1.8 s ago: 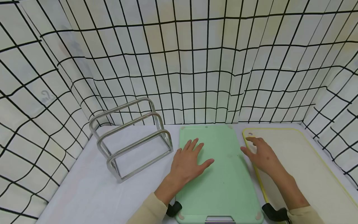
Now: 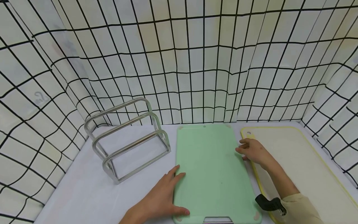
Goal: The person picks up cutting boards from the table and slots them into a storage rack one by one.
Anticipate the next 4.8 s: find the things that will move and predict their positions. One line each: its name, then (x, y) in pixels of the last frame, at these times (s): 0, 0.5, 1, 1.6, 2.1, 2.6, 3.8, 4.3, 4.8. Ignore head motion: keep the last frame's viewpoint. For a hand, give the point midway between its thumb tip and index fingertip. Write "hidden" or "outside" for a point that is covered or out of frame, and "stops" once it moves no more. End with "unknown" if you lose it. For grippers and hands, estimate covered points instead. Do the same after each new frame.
green cutting board: (211, 167) (211, 167) (212, 166) (213, 163) (218, 158) (219, 149) (214, 146) (212, 149) (206, 149)
left hand: (181, 190) (178, 197) (178, 197) (180, 195) (177, 179) (172, 169) (163, 155) (161, 155) (157, 145)
right hand: (231, 145) (230, 147) (227, 150) (229, 145) (235, 141) (243, 136) (251, 122) (247, 121) (244, 125)

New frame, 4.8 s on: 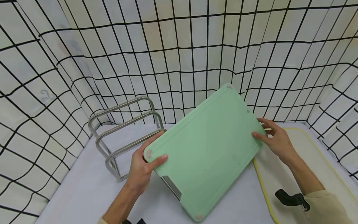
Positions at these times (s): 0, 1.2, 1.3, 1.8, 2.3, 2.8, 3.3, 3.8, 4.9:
green cutting board: (208, 149) (210, 143) (210, 143) (208, 146) (208, 148) (209, 139) (204, 129) (213, 121) (224, 110)
left hand: (159, 144) (157, 137) (155, 139) (149, 152) (154, 163) (151, 151) (146, 139) (155, 127) (162, 102)
right hand: (247, 125) (249, 133) (249, 133) (248, 136) (248, 138) (247, 135) (243, 127) (249, 125) (259, 122)

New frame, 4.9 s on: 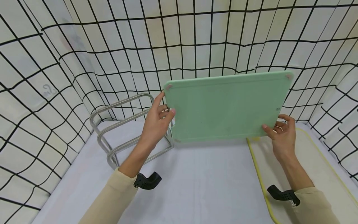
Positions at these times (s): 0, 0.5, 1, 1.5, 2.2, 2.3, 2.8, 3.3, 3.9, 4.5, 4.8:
green cutting board: (226, 109) (230, 106) (226, 104) (220, 101) (211, 98) (210, 98) (204, 98) (198, 98) (194, 99) (190, 99) (188, 100)
left hand: (164, 100) (168, 85) (165, 78) (162, 76) (154, 73) (153, 73) (148, 75) (141, 76) (135, 80) (130, 80) (130, 81)
right hand: (261, 121) (263, 120) (257, 119) (252, 117) (244, 113) (243, 112) (237, 112) (232, 110) (229, 109) (225, 107) (223, 107)

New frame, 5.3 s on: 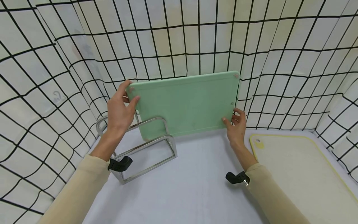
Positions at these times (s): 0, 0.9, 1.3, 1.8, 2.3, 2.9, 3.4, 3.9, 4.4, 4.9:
green cutting board: (186, 108) (178, 108) (174, 109) (168, 110) (164, 111) (158, 113) (153, 115) (148, 115) (148, 115) (143, 116)
left hand: (130, 89) (122, 93) (117, 93) (111, 97) (106, 99) (98, 104) (93, 106) (86, 110) (85, 108) (79, 107)
right hand: (221, 113) (215, 112) (211, 112) (206, 112) (203, 113) (198, 113) (195, 113) (191, 113) (190, 113) (187, 114)

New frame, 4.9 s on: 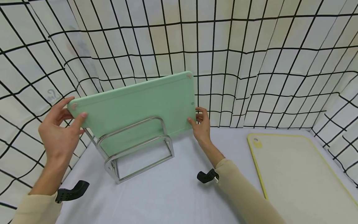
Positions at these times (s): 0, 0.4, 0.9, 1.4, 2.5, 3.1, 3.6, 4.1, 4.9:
green cutting board: (140, 115) (135, 118) (130, 120) stops
left hand: (74, 106) (66, 108) (56, 111) (54, 110) (71, 109) (143, 130) (184, 153) (204, 163) (224, 172)
right hand: (185, 113) (180, 115) (175, 116) (175, 117) (187, 118) (209, 125) (233, 132) (251, 139) (282, 156)

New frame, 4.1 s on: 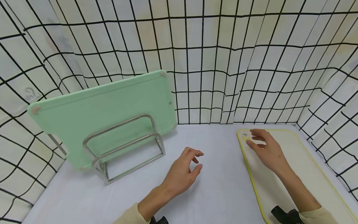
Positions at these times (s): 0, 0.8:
left hand: (195, 160) (215, 169)
right hand: (241, 135) (270, 151)

